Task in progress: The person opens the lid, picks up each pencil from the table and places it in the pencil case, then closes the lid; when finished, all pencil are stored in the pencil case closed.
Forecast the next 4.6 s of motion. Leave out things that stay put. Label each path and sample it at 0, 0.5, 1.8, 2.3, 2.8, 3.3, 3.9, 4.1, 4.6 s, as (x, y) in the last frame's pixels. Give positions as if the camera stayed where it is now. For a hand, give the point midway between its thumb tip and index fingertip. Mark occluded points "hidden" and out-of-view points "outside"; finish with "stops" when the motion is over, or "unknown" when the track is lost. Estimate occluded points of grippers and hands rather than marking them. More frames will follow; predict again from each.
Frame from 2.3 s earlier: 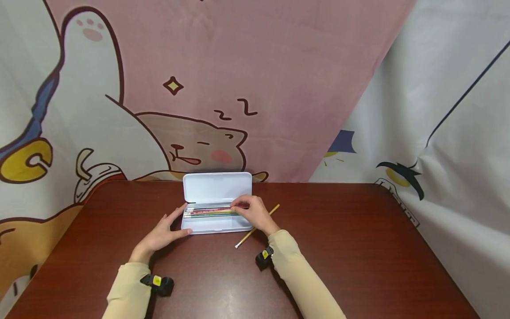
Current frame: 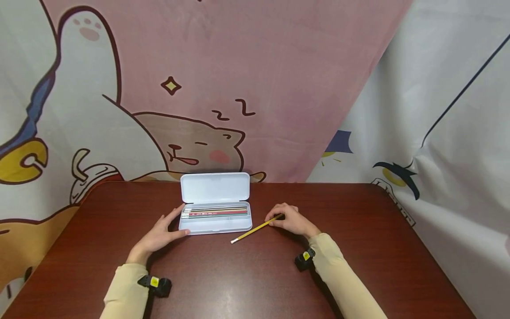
yellow pencil: (257, 229) (254, 223) (233, 211) (224, 212) (215, 211) stops
right hand: (273, 224) (272, 220) (253, 211) (240, 213) (234, 211) (230, 212) (246, 204) (252, 197) (255, 182)

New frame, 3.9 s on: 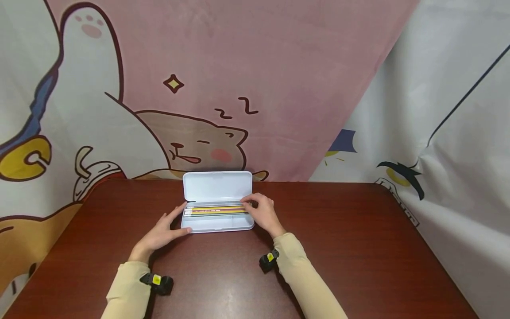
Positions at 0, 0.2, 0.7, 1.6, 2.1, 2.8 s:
right hand: (248, 203) (254, 196) (258, 181) (255, 192) (255, 203) (254, 213)

